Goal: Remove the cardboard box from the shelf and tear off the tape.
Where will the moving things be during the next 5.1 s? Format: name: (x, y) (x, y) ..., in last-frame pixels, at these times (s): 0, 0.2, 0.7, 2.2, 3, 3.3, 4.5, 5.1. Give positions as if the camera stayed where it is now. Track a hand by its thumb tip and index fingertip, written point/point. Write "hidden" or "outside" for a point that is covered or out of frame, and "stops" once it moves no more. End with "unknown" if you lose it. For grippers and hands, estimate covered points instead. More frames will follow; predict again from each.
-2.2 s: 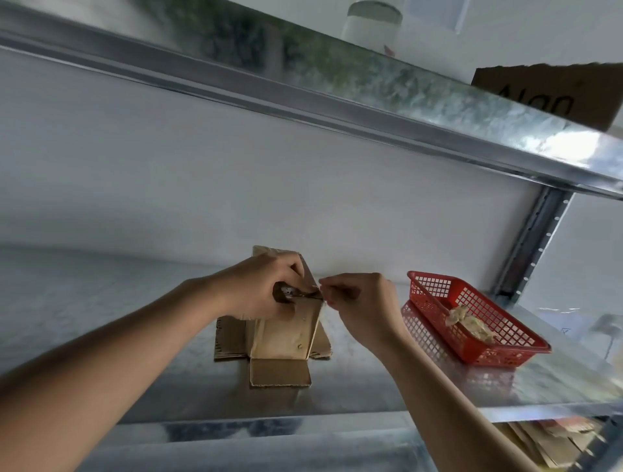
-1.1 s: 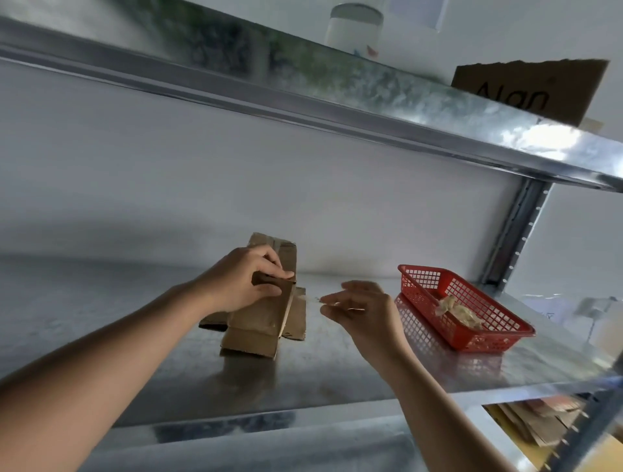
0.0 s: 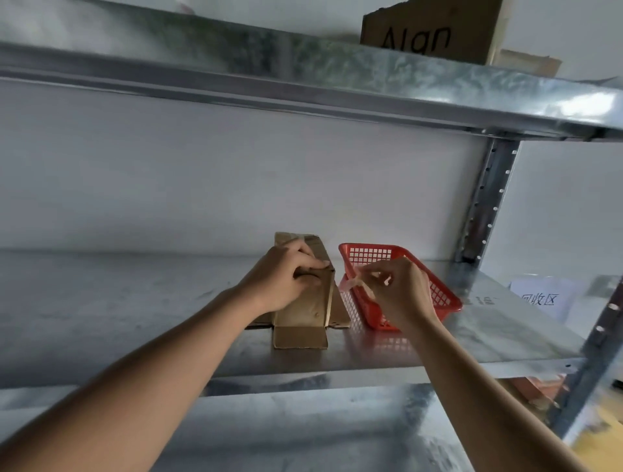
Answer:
small brown cardboard box with label: (303, 295) (308, 293) (315, 289) (305, 296) (237, 298) (238, 300) (252, 296) (254, 293)
piece of clear tape: (349, 283) (361, 275) (375, 276) hidden hidden hidden hidden hidden
piece of clear tape: hidden hidden hidden hidden hidden hidden (282, 265) (321, 262)
left hand: (319, 280)/(328, 261) (324, 279)/(332, 259) (332, 275)/(340, 257) (295, 286)/(308, 272) (249, 281)/(253, 267) (265, 284)/(280, 254) (260, 266)/(270, 250) (260, 267)/(270, 270)
right hand: (362, 272)/(361, 265) (373, 266)/(372, 285) (384, 280)/(377, 273) (339, 268)/(316, 249) (268, 281)/(279, 250) (276, 286)/(280, 259) (287, 263)/(288, 264) (341, 258)/(339, 255)

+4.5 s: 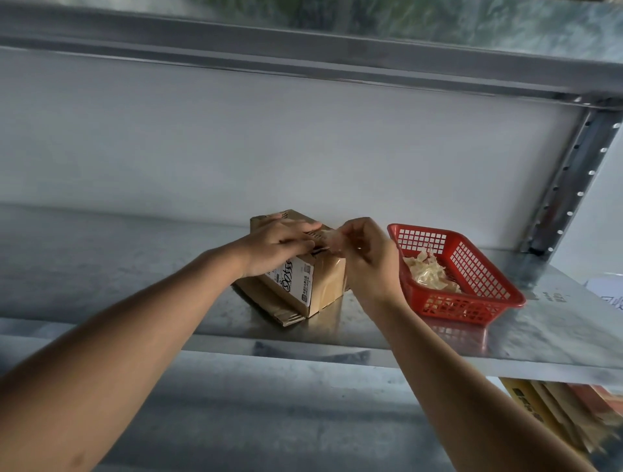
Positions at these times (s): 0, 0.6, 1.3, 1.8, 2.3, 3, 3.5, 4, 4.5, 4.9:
small brown cardboard box with label: (300, 269) (303, 265) (314, 267) (312, 265) (336, 250) (355, 250) (357, 249) stops
piece of clear tape: (333, 240) (371, 240) (350, 244) (348, 240) (371, 248) (418, 264) (430, 249) (429, 254) (433, 252) (450, 254)
left hand: (309, 240)/(319, 225) (310, 241)/(319, 245) (341, 254)/(345, 242) (339, 258)/(345, 244) (312, 238)/(328, 235) (356, 240)/(362, 232) stops
right hand: (337, 238)/(339, 239) (393, 238)/(391, 234) (368, 245)/(359, 241) (352, 254)/(348, 230) (374, 248)/(368, 247) (438, 269)/(438, 279) (420, 264)/(442, 229) (435, 248)/(435, 252) (440, 243)/(445, 251) (439, 267)/(457, 250)

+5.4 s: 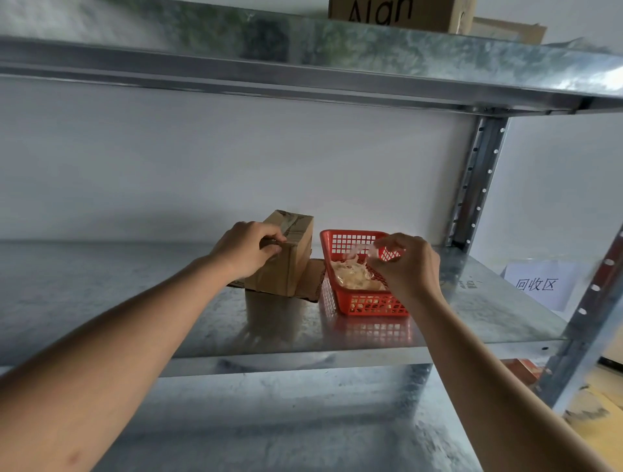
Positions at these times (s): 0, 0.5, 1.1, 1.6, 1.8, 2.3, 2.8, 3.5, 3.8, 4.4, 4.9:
small brown cardboard box with label: (282, 256) (281, 256) (282, 257) (280, 256) (278, 256) (278, 257) (280, 259) (281, 258) (279, 257) (278, 257) (238, 266)
piece of clear tape: (364, 252) (356, 254) (362, 262) (368, 262) (371, 263) (358, 262) (375, 259) (354, 268) hidden hidden hidden
left hand: (278, 248)/(282, 241) (277, 247)/(282, 241) (279, 248)/(282, 241) (276, 249)/(281, 242) (276, 250)/(280, 242) (278, 248)/(281, 242) (281, 247)/(284, 242) (283, 245)/(285, 241) (281, 246)/(285, 241) (283, 247)/(286, 238) (258, 251)/(253, 258)
right hand: (370, 255)/(375, 244) (359, 246)/(363, 254) (372, 266)/(370, 268) (368, 258)/(381, 253) (375, 264)/(380, 254) (353, 295)/(352, 253) (376, 250)/(378, 248) (361, 266)/(350, 263) (364, 278)/(360, 262) (325, 247)/(315, 235) (271, 253)/(271, 241)

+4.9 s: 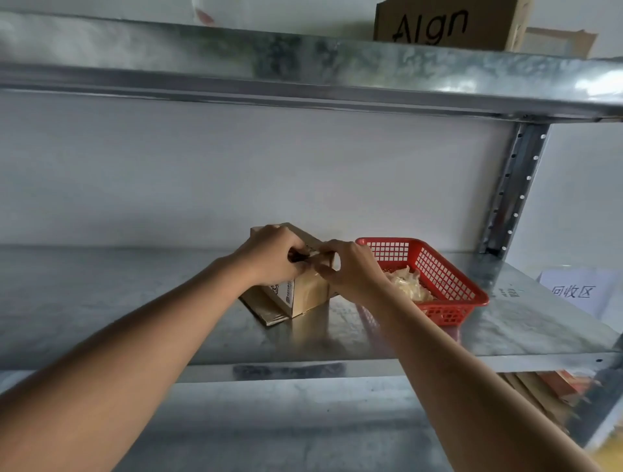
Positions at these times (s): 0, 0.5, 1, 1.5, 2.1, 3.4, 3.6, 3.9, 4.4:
small brown cardboard box with label: (290, 275) (278, 280) (276, 281) (275, 287) (277, 289) (284, 287) (284, 286) (281, 284) (287, 285)
left hand: (309, 261)/(303, 267) (296, 245)/(306, 239) (293, 251)/(300, 256) (291, 247)/(303, 248) (292, 250)/(299, 246) (316, 263)/(323, 245) (318, 264)/(320, 232) (289, 242)/(289, 222) (268, 262)/(265, 246)
right hand: (319, 262)/(318, 250) (306, 265)/(314, 247) (296, 256)/(311, 255) (313, 247)/(312, 250) (317, 250)/(314, 245) (330, 253)/(331, 250) (317, 247)/(321, 248) (313, 248)/(310, 249) (280, 237)/(281, 229)

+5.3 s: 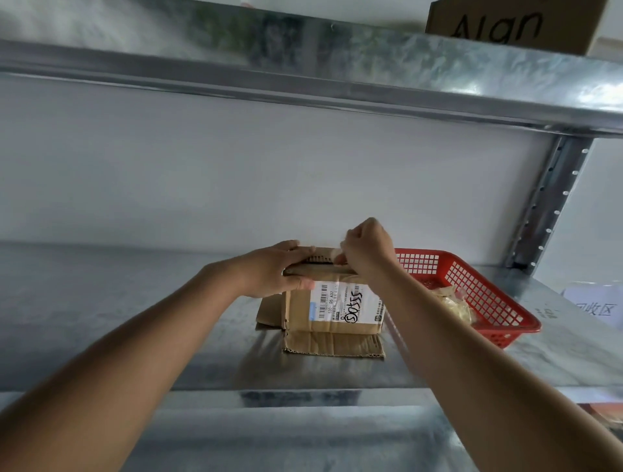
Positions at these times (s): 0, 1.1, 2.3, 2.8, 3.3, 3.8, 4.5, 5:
small brown cardboard box with label: (329, 302) (306, 290) (305, 290) (304, 288) (306, 287) (303, 284) (308, 280) (329, 287)
piece of clear tape: hidden hidden (359, 268) (359, 266) (354, 274) (359, 272) (384, 255) (408, 259)
left hand: (314, 283)/(314, 246) (352, 289)/(351, 250) (352, 283)/(349, 251) (351, 283)/(349, 250) (354, 276)/(349, 250) (360, 267)/(349, 259) (348, 266)/(346, 259) (381, 270)/(370, 258)
right hand: (353, 236)/(349, 242) (354, 275)/(361, 276) (357, 272)/(361, 272) (365, 267)/(360, 263) (361, 276)/(367, 278) (356, 274)/(366, 263) (393, 264)/(382, 251) (409, 251)/(412, 246)

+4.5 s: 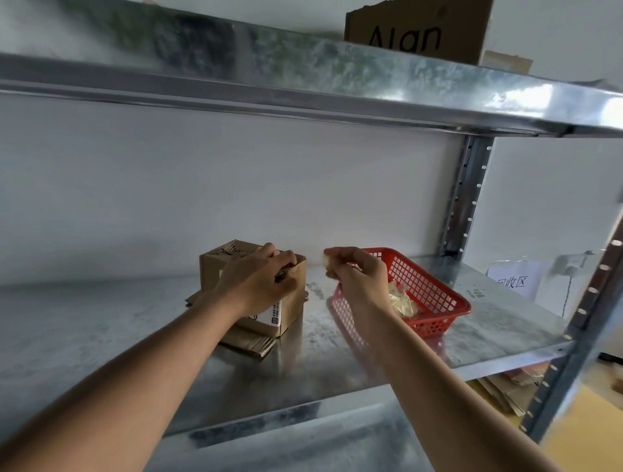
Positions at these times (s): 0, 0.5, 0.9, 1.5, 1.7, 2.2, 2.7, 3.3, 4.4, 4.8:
small brown cardboard box with label: (253, 295) (277, 298) (306, 300) (313, 304) (314, 304) (312, 303) (317, 316) (262, 325) (248, 318) (254, 313)
piece of clear tape: (327, 260) (350, 261) (382, 278) (395, 285) (389, 287) hidden hidden hidden hidden hidden
left hand: (293, 274)/(292, 267) (326, 274)/(315, 263) (359, 273)/(340, 260) (361, 275)/(342, 264) (359, 276)/(341, 264) (358, 276)/(339, 266) (355, 277)/(340, 291) (245, 282)/(217, 290) (223, 298)/(233, 266) (237, 297)/(204, 234)
right hand: (337, 268)/(324, 256) (350, 253)/(353, 248) (377, 276)/(391, 259) (393, 288)/(394, 270) (389, 281)/(393, 272) (398, 269)/(387, 270) (357, 268)/(347, 271) (300, 273)/(309, 274) (290, 284)/(278, 265) (271, 298)/(290, 254)

